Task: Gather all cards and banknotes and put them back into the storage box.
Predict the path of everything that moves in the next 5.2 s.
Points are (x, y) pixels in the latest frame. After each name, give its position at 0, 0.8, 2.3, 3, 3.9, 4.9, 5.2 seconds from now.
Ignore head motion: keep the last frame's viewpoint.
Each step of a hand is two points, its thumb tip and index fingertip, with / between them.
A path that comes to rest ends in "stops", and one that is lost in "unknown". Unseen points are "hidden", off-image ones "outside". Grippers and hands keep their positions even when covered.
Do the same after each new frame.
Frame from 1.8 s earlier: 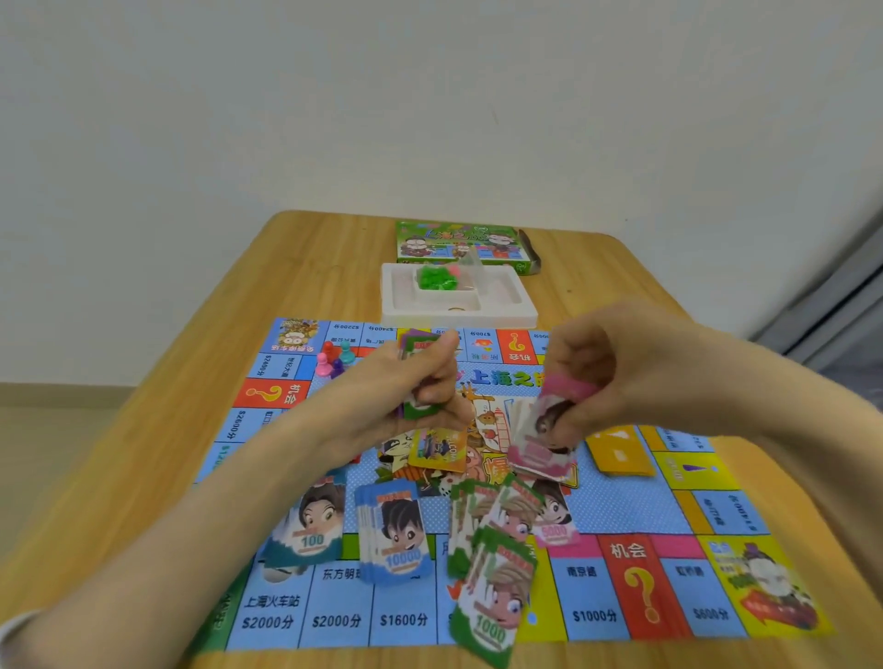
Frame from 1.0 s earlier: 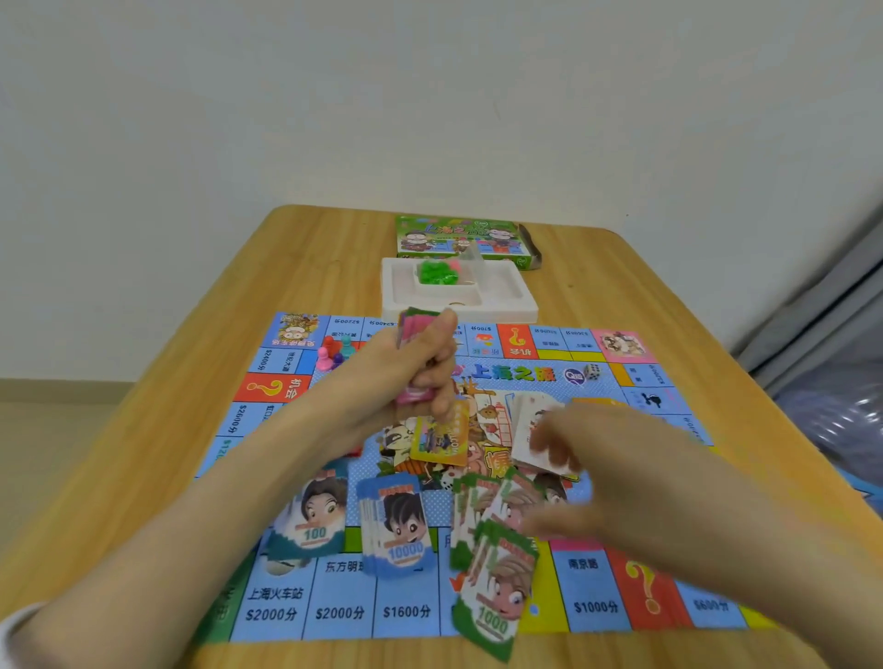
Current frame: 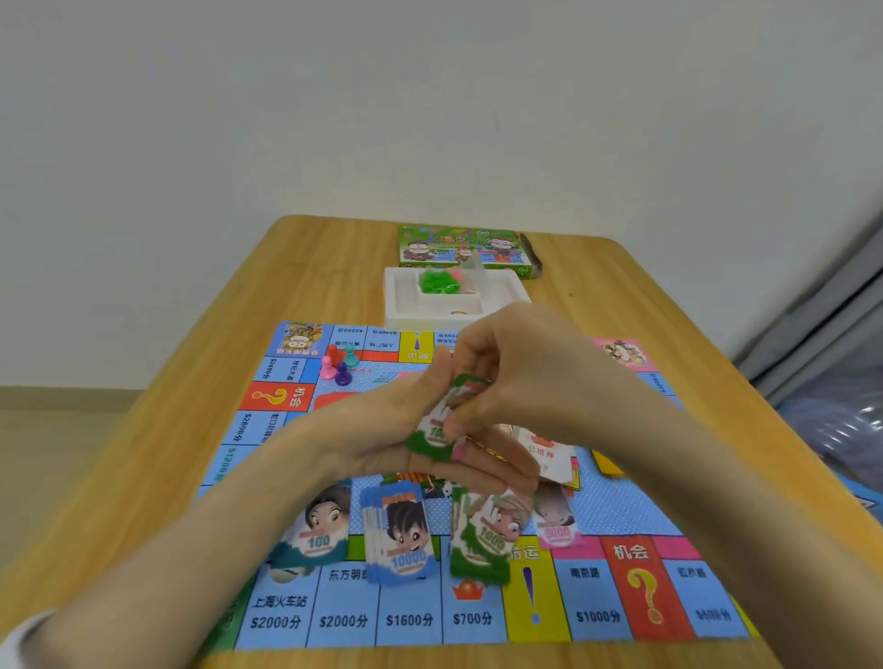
stack of mixed banknotes: (426, 367) (421, 361) (419, 365) (456, 423) (439, 412) (305, 315) (311, 318)
bunch of green 1000 banknotes: (447, 417) (423, 360) (422, 364) hidden hidden hidden hidden
bunch of green 1000 banknotes: (487, 532) (486, 530) (472, 537) (461, 429) (439, 424) hidden hidden
left hand: (464, 345)/(535, 416) (465, 326)/(447, 376) (466, 327)/(445, 377) (469, 355)/(507, 408) (464, 382)/(510, 396) (295, 245)/(320, 301) (299, 245)/(326, 301)
right hand: (434, 437)/(458, 404) (490, 499)/(539, 476) (454, 523)/(465, 483) (464, 431)/(471, 382) (417, 482)/(404, 327) (371, 528)/(365, 461) (372, 516)/(368, 468)

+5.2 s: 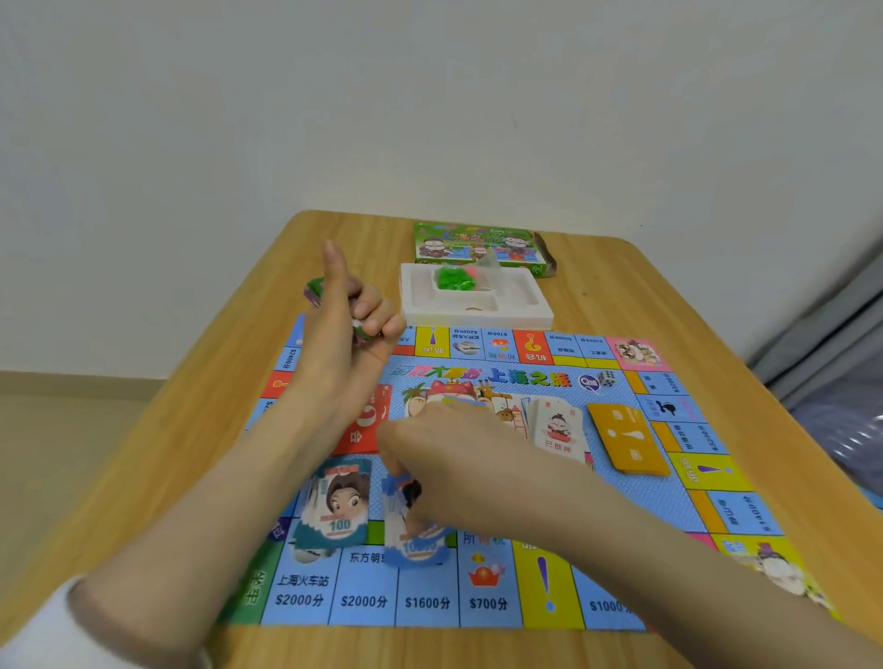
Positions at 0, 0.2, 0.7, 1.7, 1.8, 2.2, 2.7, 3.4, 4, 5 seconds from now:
stack of mixed banknotes: (335, 309) (380, 321) (463, 389) (436, 364) (432, 360) (435, 361) (435, 363) (451, 395) (357, 290) (380, 313)
bunch of blue 10000 banknotes: (413, 517) (438, 473) (469, 385) (438, 367) (433, 363) (437, 363) (437, 366) hidden hidden hidden
single pink banknote: (568, 506) (568, 506) (568, 506) (568, 506) (568, 506) (534, 524) (526, 530) (458, 400) (360, 284) (384, 314)
left hand: (326, 238)/(350, 293) (388, 256)/(399, 307) (519, 369)/(525, 390) (483, 309)/(463, 356) (475, 318)/(456, 354) (475, 317)/(460, 355) (480, 322)/(462, 361) (499, 375)/(525, 401) (399, 258)/(377, 299) (424, 272)/(401, 312)
right hand: (391, 503)/(388, 457) (429, 488)/(447, 442) (457, 375)/(462, 337) (449, 413)/(453, 297) (509, 413)/(500, 389) (557, 612)/(548, 625) (507, 523)/(502, 472) (458, 397)/(484, 373) (386, 470)/(400, 425) (396, 462)/(396, 428)

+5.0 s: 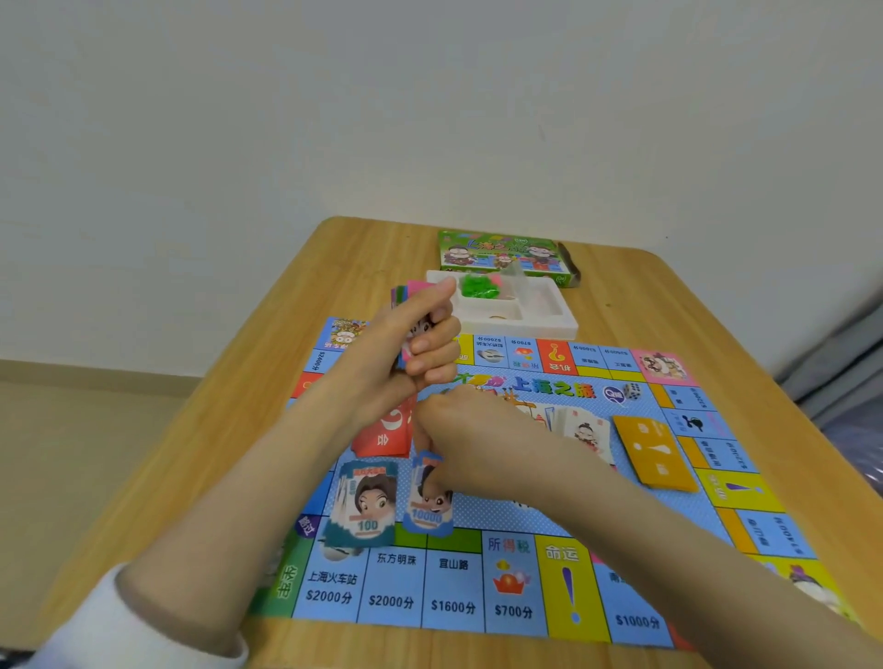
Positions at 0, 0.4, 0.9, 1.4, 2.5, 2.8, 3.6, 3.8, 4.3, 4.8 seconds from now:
stack of mixed banknotes: (414, 320) (410, 320) (451, 370) (377, 287) (454, 338) (463, 375) (444, 361) (437, 341) (365, 300) (364, 300)
single blue 10000 banknote: (429, 494) (431, 496) (456, 378) (381, 287) (452, 338) hidden hidden hidden hidden hidden
bunch of teal 100 banknotes: (363, 502) (363, 502) (363, 502) (363, 502) (468, 374) (467, 376) (445, 364) (438, 342) (367, 303) (366, 302)
single teal 100 banknote: hidden hidden hidden hidden (353, 506) (353, 506) (353, 506) (353, 506) (352, 505) (349, 524)
left hand: (457, 281)/(434, 320) (451, 274)/(427, 318) (480, 323)/(518, 354) (399, 238)/(390, 297) (470, 296)/(493, 353) (481, 337)/(524, 367) (473, 377)/(476, 366) (486, 340)/(478, 336) (432, 277)/(401, 290) (423, 271)/(386, 291)
right hand: (422, 467)/(422, 432) (415, 469)/(419, 445) (451, 359)/(452, 337) (372, 463)/(376, 446) (461, 391)/(473, 367) (463, 376)/(480, 358) (424, 406)/(401, 338) (409, 413)/(430, 264) (363, 485)/(363, 471) (351, 502)/(372, 485)

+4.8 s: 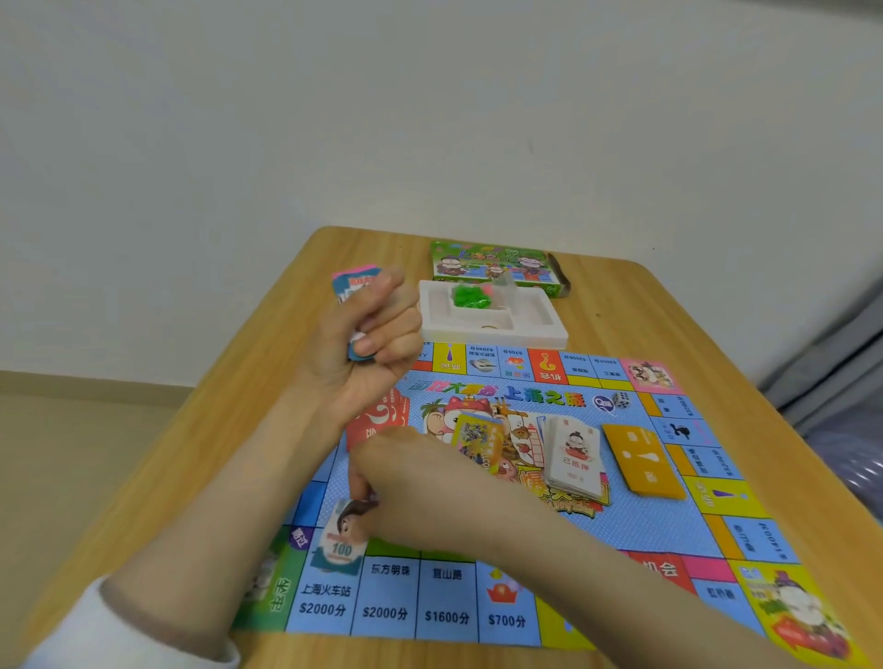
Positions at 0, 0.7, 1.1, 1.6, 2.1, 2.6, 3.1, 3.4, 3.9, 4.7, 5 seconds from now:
stack of mixed banknotes: (359, 312) (471, 386) (458, 375) (486, 374) (451, 356) (444, 335) (473, 361) (486, 365) (509, 373) (522, 384) (530, 388)
single teal 100 banknote: (344, 535) (471, 389) (464, 373) hidden hidden hidden hidden hidden hidden hidden hidden
rubber band: (490, 327) (490, 327) (490, 327) (490, 327) (490, 327) (480, 321) (520, 359) (539, 362) (535, 415) (550, 370) (548, 375)
left hand: (417, 284)/(381, 302) (474, 346)/(519, 370) (482, 332)/(491, 372) (545, 435)/(532, 402) (490, 377)/(469, 381) (502, 370)/(459, 371) (519, 376)/(516, 378) (523, 381)/(512, 391) (538, 418)/(537, 399) (543, 456)/(554, 333) (535, 465)/(555, 342)
right hand: (345, 513)/(365, 495) (457, 370)/(468, 374) (420, 436)/(422, 281) (443, 428)/(435, 337) (491, 309)/(481, 314) (485, 308)/(485, 316) (512, 376)/(513, 379) (523, 374)/(538, 381) (515, 434)/(511, 452) (491, 410)/(491, 340) (485, 420)/(485, 368)

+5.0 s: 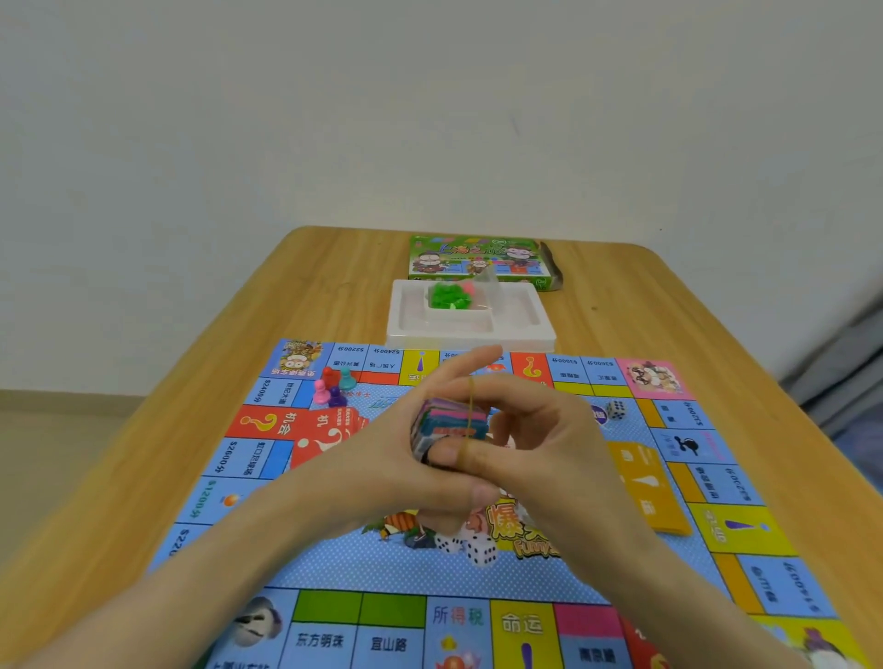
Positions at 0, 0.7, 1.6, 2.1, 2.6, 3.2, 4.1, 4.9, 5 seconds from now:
stack of mixed banknotes: (450, 433) (474, 461) (462, 322) stops
stack of white cards: (543, 491) (543, 491) (543, 491) (543, 491) (542, 488) (562, 478) (650, 500) (408, 494) (409, 496)
stack of orange exclamation-mark cards: (646, 486) (646, 486) (646, 486) (646, 486) (646, 486) (646, 486) (618, 490) (404, 482) (405, 484)
left hand: (491, 509)/(518, 354) (507, 532)/(546, 456) (471, 380)/(477, 376) (463, 387)/(470, 385) (439, 366)/(442, 367) (428, 358)/(433, 358) (426, 356)/(432, 355) (368, 307)/(370, 302) (358, 302)/(362, 297)
right hand: (415, 464)/(414, 398) (442, 475)/(428, 452) (479, 298)/(463, 302) (490, 312)/(474, 315) (544, 479)/(535, 423) (570, 469)/(581, 431) (636, 492)/(635, 448) (423, 472)/(442, 449) (420, 476)/(447, 436)

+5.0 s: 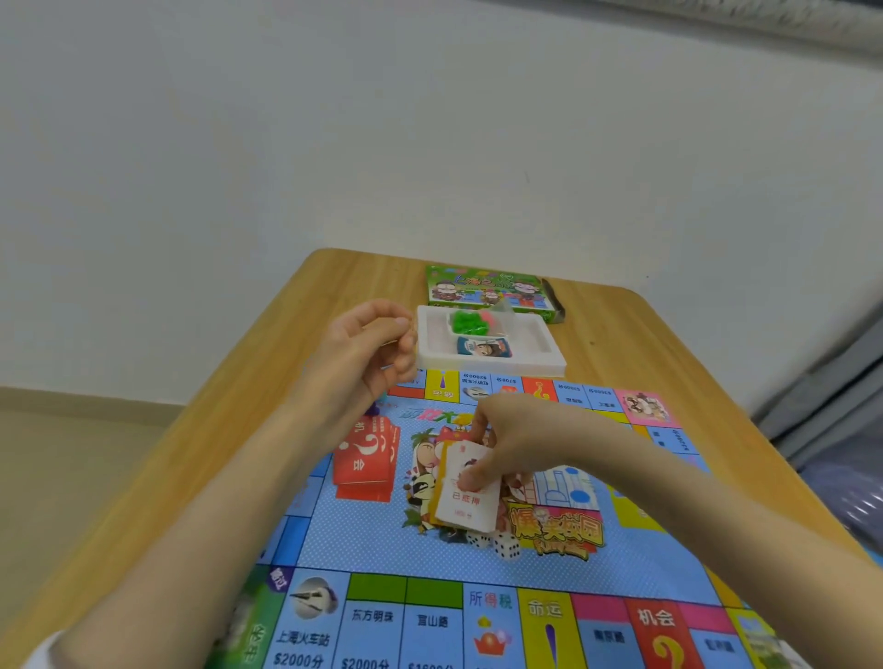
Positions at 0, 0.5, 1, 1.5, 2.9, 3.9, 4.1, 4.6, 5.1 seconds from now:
stack of white cards: (468, 486) (450, 483) (367, 461) (369, 486) hidden (548, 311) (531, 323) (524, 328) (523, 330)
stack of red question-mark cards: (366, 458) (366, 458) (366, 458) (340, 454) hidden hidden hidden hidden hidden
left hand: (409, 323)/(416, 319) (379, 301)/(384, 297) (375, 301)/(381, 296) (379, 308)/(382, 303) (487, 502)/(517, 441) (458, 389)/(477, 375) (458, 389)/(480, 380) (451, 388)/(475, 383) (401, 335)/(413, 332)
right hand: (451, 479)/(469, 447) (437, 477)/(442, 439) (356, 455)/(383, 426) (366, 483)/(374, 435) (511, 483)/(521, 429) (549, 313)/(555, 318) (533, 321)/(540, 337) (541, 331)/(544, 331) (604, 446)/(600, 420)

